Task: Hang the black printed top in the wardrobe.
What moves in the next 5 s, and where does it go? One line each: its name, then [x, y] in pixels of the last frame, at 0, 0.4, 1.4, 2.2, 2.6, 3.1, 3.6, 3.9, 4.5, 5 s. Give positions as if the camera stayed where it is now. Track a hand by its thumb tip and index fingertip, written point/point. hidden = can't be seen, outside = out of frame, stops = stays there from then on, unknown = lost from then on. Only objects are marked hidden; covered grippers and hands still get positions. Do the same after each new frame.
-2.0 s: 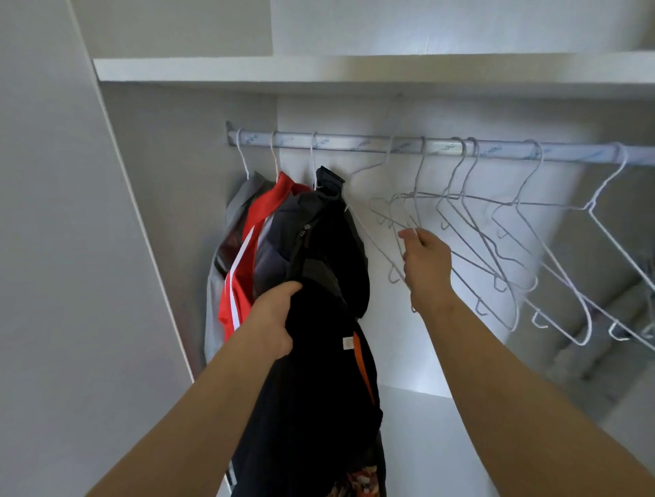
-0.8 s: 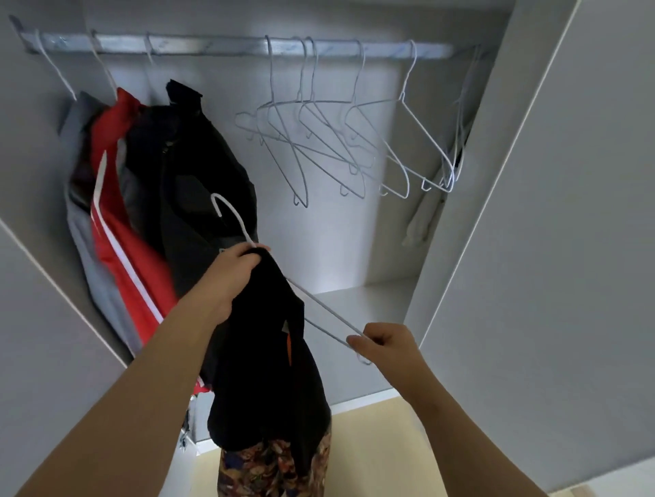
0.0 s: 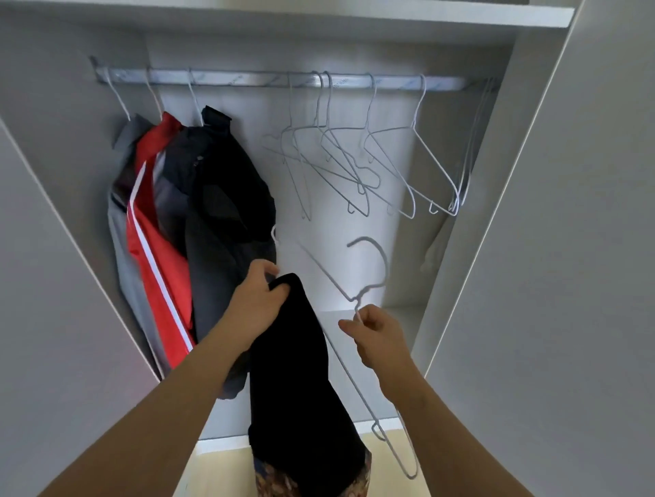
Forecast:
black top with printed sleeve: [302, 405] [284, 413] [249, 382] [266, 390] [261, 374] [264, 389] [291, 380] [291, 390] [265, 385] [192, 368]
white wire hanger: [353, 343] [359, 331] [339, 353] [335, 349] [329, 347] [329, 365] [348, 341] [364, 274] [320, 243] [236, 249]
left hand: [286, 279]/[283, 265] [256, 285]/[262, 284] [216, 236]/[212, 249] [275, 275]/[266, 268] [250, 241]/[246, 242] [319, 288]/[320, 289] [314, 294]/[305, 299] [314, 261]/[307, 260] [268, 236]/[262, 241] [173, 234]/[174, 232]
right hand: [339, 322]/[362, 331] [371, 297]/[365, 323] [351, 307]/[357, 345] [343, 300]/[346, 342] [344, 304]/[354, 339] [324, 314]/[330, 342] [338, 295]/[336, 318] [321, 288]/[323, 284] [298, 328]/[291, 335] [338, 341]/[331, 328]

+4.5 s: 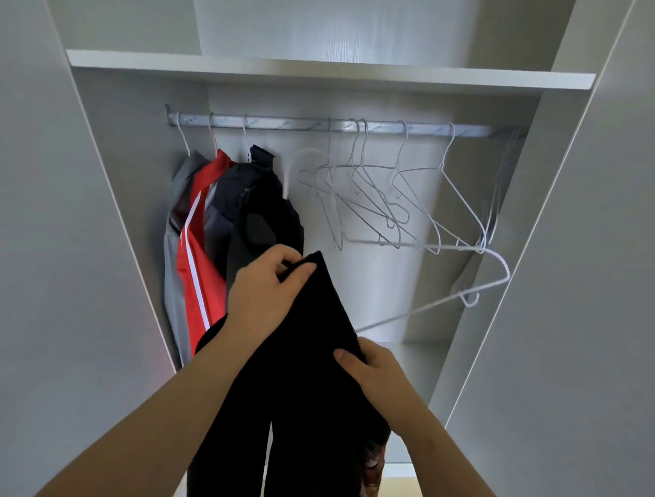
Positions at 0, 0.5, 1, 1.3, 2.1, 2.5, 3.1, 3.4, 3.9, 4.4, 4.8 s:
black top with printed sleeve: [302, 400] [236, 379] [249, 373] [261, 378] [265, 386] [295, 400] [329, 407] [354, 403] [394, 401] [377, 365] [318, 275]
white wire hanger: [358, 272] [285, 272] [245, 249] [247, 262] [297, 282] [351, 302] [352, 290] [391, 286] [430, 284] [367, 280] [316, 207]
left hand: [312, 263]/[308, 267] [235, 257]/[237, 255] [197, 258]/[201, 263] [209, 270]/[213, 275] [259, 287]/[257, 286] [258, 303]/[254, 301] [297, 295]/[284, 310] [336, 288]/[316, 297] [370, 282]/[360, 286] [318, 250]/[326, 254] [276, 199]/[283, 200]
right hand: [332, 350]/[325, 355] [367, 367]/[359, 354] [403, 334]/[390, 315] [421, 333]/[408, 314] [365, 309]/[351, 303] [378, 317]/[388, 320] [403, 323]/[421, 332] [426, 308]/[429, 302] [421, 291]/[450, 315] [375, 301]/[376, 304] [318, 229]/[313, 227]

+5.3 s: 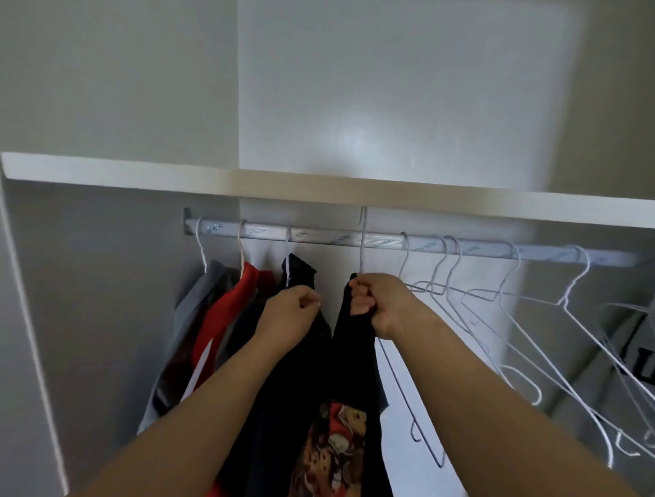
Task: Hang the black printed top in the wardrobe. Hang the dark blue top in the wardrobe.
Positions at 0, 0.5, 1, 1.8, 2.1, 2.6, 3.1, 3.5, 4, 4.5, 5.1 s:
black top with printed sleeve: [348, 410] [326, 401] [324, 417] [371, 491] [371, 491] [371, 491] hidden hidden hidden hidden hidden
white wire hanger: [362, 264] [337, 273] [341, 287] [346, 309] [346, 309] hidden hidden hidden hidden hidden hidden
left hand: [315, 301]/[322, 300] [298, 312]/[306, 310] [306, 321]/[315, 318] outside outside unknown
right hand: [355, 285]/[359, 282] [331, 294]/[328, 287] [334, 305]/[330, 306] outside outside unknown

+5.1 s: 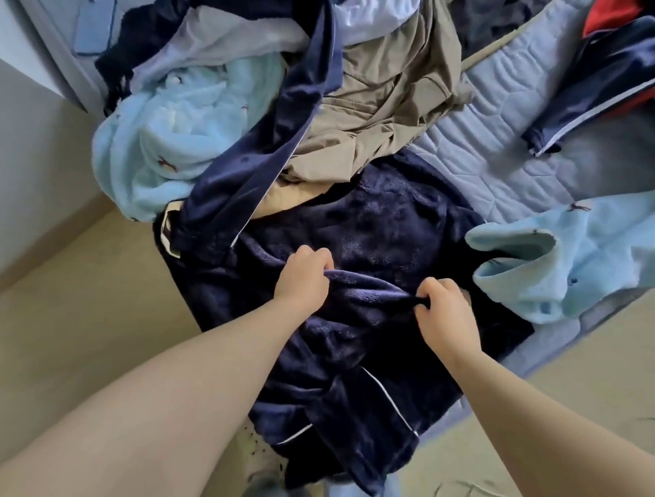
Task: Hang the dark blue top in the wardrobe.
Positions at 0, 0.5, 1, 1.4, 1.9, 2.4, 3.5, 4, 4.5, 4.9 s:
dark blue fleece top: [358, 307] [344, 314] [337, 320] [335, 319] [330, 327] [235, 374] hidden hidden hidden hidden
left hand: [318, 270]/[328, 269] [310, 334]/[307, 331] [289, 340]/[275, 363] [250, 330]/[223, 274] [262, 347]/[250, 298] [29, 298]/[35, 303] unknown
right hand: [425, 303]/[418, 294] [402, 323]/[399, 303] [361, 327]/[375, 361] [363, 351]/[372, 311] [326, 370]/[336, 379] [288, 360]/[296, 321] unknown

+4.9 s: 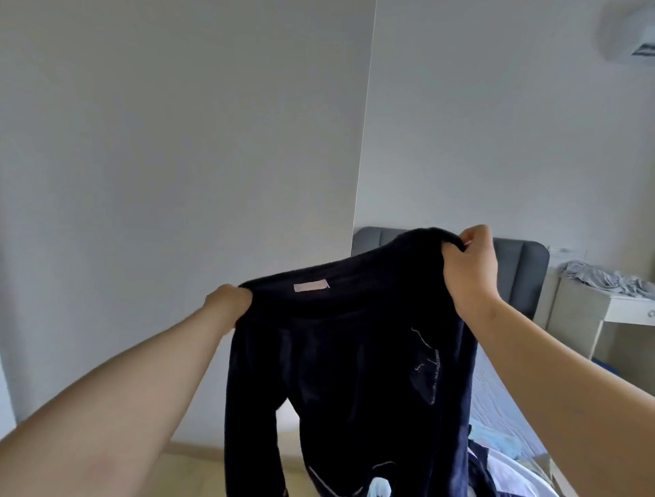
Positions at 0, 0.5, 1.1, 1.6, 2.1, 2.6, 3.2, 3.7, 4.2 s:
dark blue fleece top: [353, 369] [281, 355] outside outside outside outside outside outside outside
left hand: [245, 302]/[245, 309] [196, 229]/[201, 224] outside outside outside outside outside outside outside
right hand: [452, 242]/[456, 239] [381, 270]/[378, 259] [83, 241]/[79, 226] outside outside outside outside outside outside

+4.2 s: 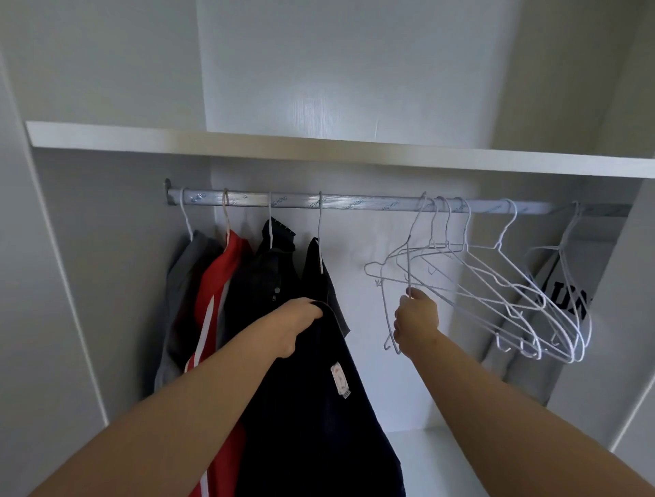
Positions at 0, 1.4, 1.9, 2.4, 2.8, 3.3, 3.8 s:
dark blue fleece top: [312, 420] [316, 427] [318, 421] [322, 433] [361, 455] outside outside
white wire hanger: [401, 282] [359, 288] [351, 273] [350, 289] [377, 271] [475, 424] outside
left hand: [321, 316]/[333, 313] [317, 320]/[327, 320] [318, 320]/[327, 320] [323, 319]/[331, 316] [357, 328]/[357, 319] [413, 347]/[369, 318] outside/[646, 496]
right hand: [401, 301]/[399, 289] [387, 299]/[380, 280] [377, 286]/[376, 271] [384, 304]/[377, 299] [427, 265]/[417, 277] [550, 418]/[595, 471] unknown

